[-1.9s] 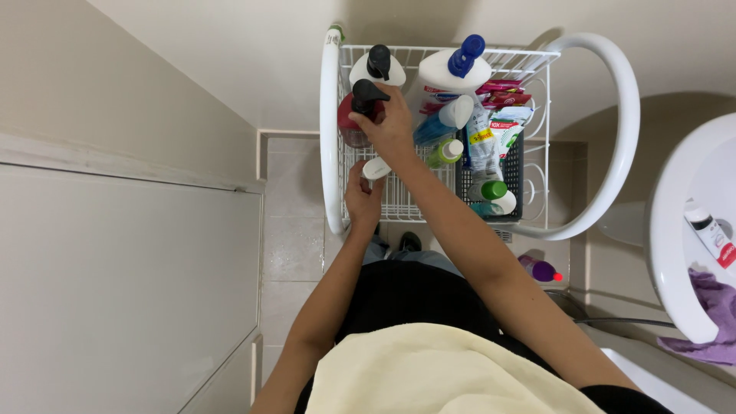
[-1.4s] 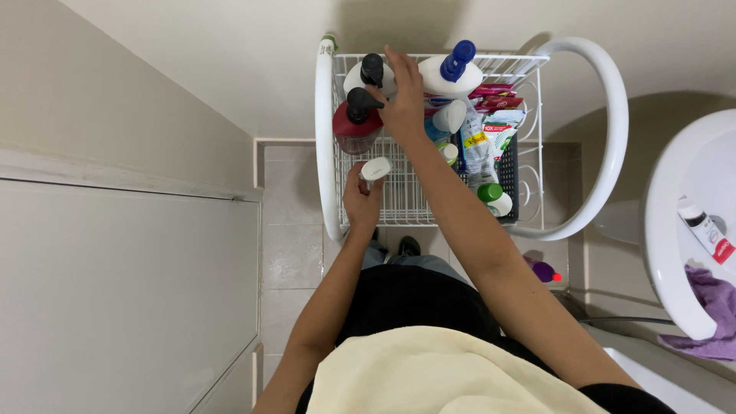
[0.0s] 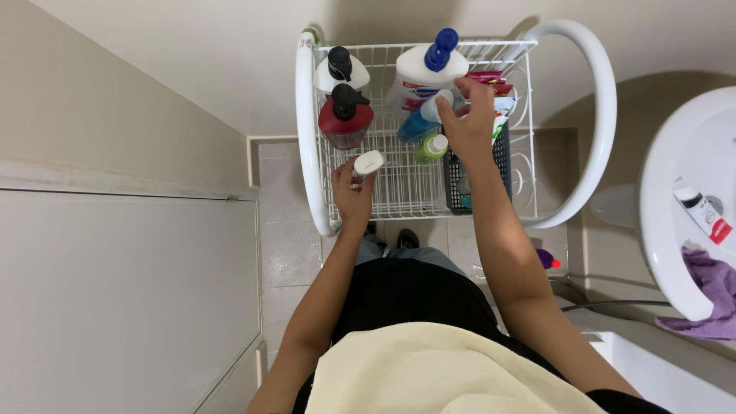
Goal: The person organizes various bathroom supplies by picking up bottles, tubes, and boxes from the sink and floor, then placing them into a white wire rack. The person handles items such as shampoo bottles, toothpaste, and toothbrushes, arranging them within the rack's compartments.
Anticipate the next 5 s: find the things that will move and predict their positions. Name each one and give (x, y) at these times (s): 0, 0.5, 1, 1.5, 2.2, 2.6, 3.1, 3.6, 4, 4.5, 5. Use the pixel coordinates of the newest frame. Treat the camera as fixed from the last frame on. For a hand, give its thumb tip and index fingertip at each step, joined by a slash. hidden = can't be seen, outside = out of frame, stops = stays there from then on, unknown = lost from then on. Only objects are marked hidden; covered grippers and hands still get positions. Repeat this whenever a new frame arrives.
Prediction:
large white bottle with blue pump: (425, 75) (417, 72) (398, 74) stops
blue bottle with translucent cap: (422, 120) (422, 120) (422, 120) (422, 120) (402, 120) (387, 116) (393, 113) stops
small lime green bottle with white cap: (431, 148) (431, 148) (431, 148) (431, 148) (431, 148) (431, 148) (431, 148) (417, 152) (393, 143) (379, 146) (380, 148)
left hand: (374, 171)/(358, 158) (376, 177)/(361, 158) (374, 175)/(357, 158) (373, 179)/(359, 160) (374, 177)/(359, 163) (373, 181)/(361, 162) (371, 174)/(357, 161) (359, 183)/(347, 168) stops
right hand: (439, 97)/(456, 80) (419, 68)/(436, 35) (399, 66)/(413, 37) (425, 94)/(449, 51) (410, 96)/(419, 93) (384, 85)/(408, 85) (458, 133)/(452, 113) (413, 163)/(420, 133) (386, 152)/(397, 128) (371, 154)/(388, 132) (382, 161)/(396, 135)

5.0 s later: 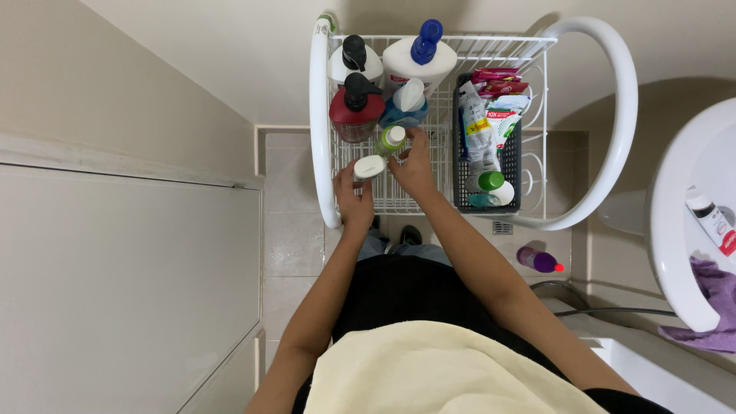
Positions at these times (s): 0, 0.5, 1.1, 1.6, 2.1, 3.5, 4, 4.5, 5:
small white shampoo bottle: (367, 170) (364, 164) (352, 148) stops
left hand: (366, 175)/(357, 158) (358, 172)/(347, 147) (368, 183)/(352, 158) (371, 185)/(358, 156) (384, 198)/(379, 171) (703, 301)/(674, 317) outside outside outside
right hand: (392, 154)/(407, 128) (373, 169)/(378, 152) (371, 152)/(368, 140) (377, 159)/(384, 139) (386, 183)/(388, 174) outside outside outside outside

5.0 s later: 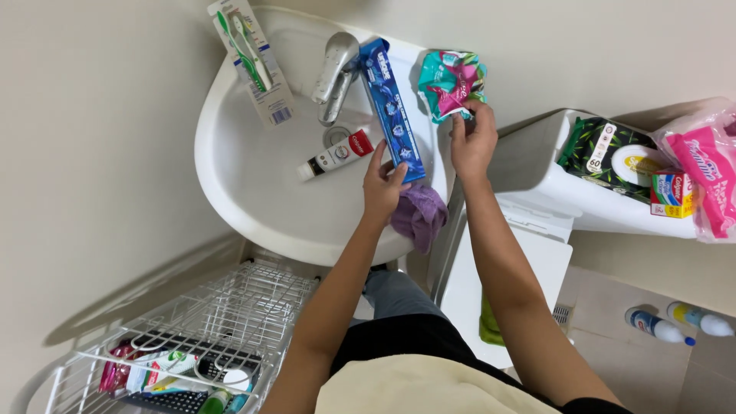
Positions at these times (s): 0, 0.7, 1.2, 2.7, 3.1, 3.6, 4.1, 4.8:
blue toothpaste box: (392, 112) (361, 207) (336, 312) outside outside outside outside outside
teal and pink plastic packet: (452, 84) (403, 75) stops
left hand: (407, 163)/(382, 141) (380, 260)/(363, 226) (357, 351)/(338, 318) outside outside outside outside/(197, 405) outside
right hand: (458, 112)/(465, 106) (409, 160)/(416, 132) (362, 320)/(368, 297) outside outside outside outside outside

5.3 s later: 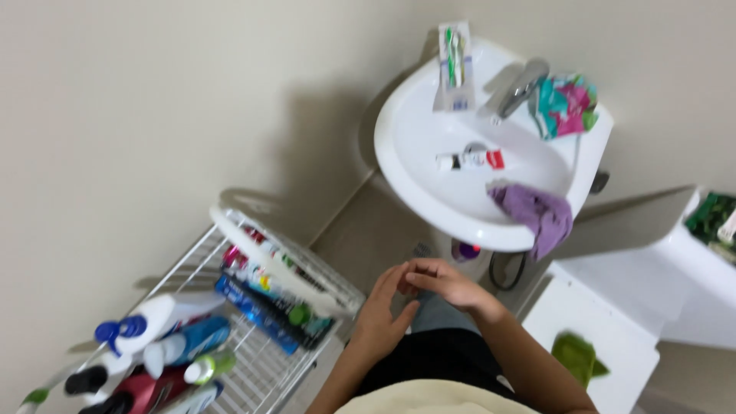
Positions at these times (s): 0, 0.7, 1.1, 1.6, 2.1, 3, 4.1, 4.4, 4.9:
toothbrush multipack: (454, 67) (454, 67) (453, 66) (442, 78) (405, 156) (219, 334) (241, 316) (234, 317) (232, 319)
left hand: (414, 306)/(406, 266) (456, 245)/(451, 226) (465, 249)/(453, 233) (461, 257)/(456, 235) (436, 272)/(435, 259) (270, 403)/(260, 383) (277, 354)/(261, 344) stops
right hand: (411, 278)/(399, 282) (463, 119)/(470, 124) (461, 107)/(453, 109) (454, 128)/(449, 127) (439, 213)/(433, 209) (299, 371)/(295, 362) (287, 344)/(289, 339) (278, 347)/(282, 339) (274, 361)/(270, 346)

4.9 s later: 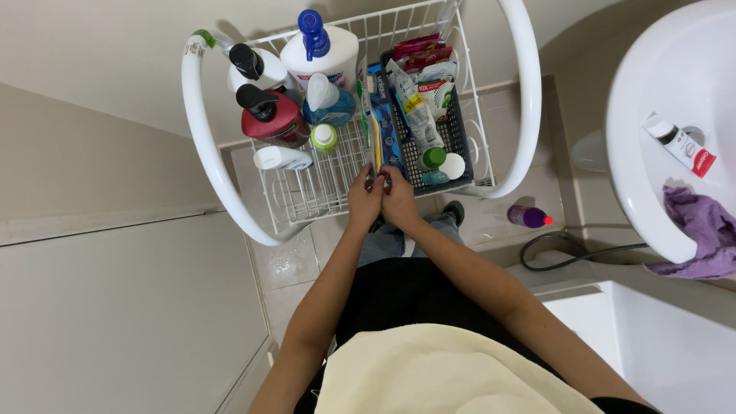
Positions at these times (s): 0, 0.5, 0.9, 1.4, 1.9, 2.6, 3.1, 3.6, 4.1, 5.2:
left hand: (381, 175)/(369, 164) (387, 172)/(382, 161) (388, 166)/(383, 153) (379, 168)/(379, 155) (380, 171)/(374, 158) (313, 190)/(279, 179) (295, 180)/(261, 157) (306, 180)/(266, 157) (317, 203)/(295, 187) (466, 413)/(475, 410)
right hand: (377, 184)/(379, 169) (383, 180)/(390, 163) (385, 183)/(391, 156) (381, 183)/(386, 156) (383, 184)/(388, 155) (337, 206)/(329, 189) (307, 186)/(310, 150) (303, 185)/(303, 155) (320, 209)/(318, 177) outside/(476, 407)

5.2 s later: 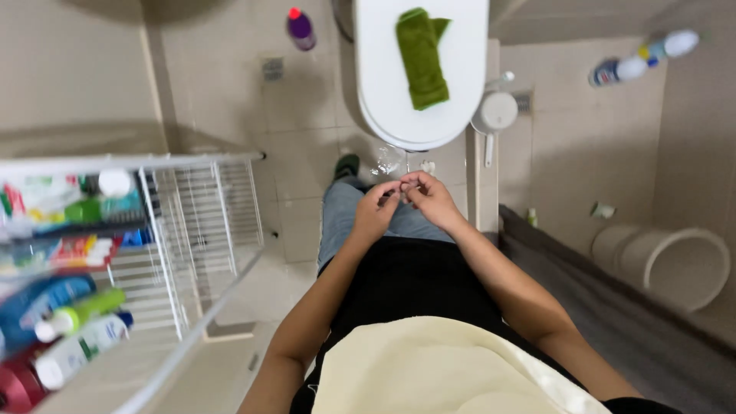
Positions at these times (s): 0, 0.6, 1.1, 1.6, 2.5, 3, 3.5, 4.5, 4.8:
small lime green bottle with white cap: (531, 216) (531, 216) (531, 216) (531, 216) (531, 216) (531, 216) (525, 222) (539, 169) (542, 162)
left hand: (400, 196)/(401, 184) (414, 190)/(419, 185) (496, 212)/(503, 209) (512, 223)/(515, 221) (551, 177)/(553, 173) (527, 194)/(527, 191) (523, 198)/(524, 195) (509, 183)/(508, 179) (512, 174)/(515, 166)
right hand: (405, 189)/(401, 181) (441, 203)/(442, 197) (501, 236)/(501, 228) (549, 237)/(548, 232) (539, 194)/(539, 194) (517, 223)/(517, 224) (508, 218)/(507, 218) (512, 181)/(522, 174) (519, 176)/(524, 170)

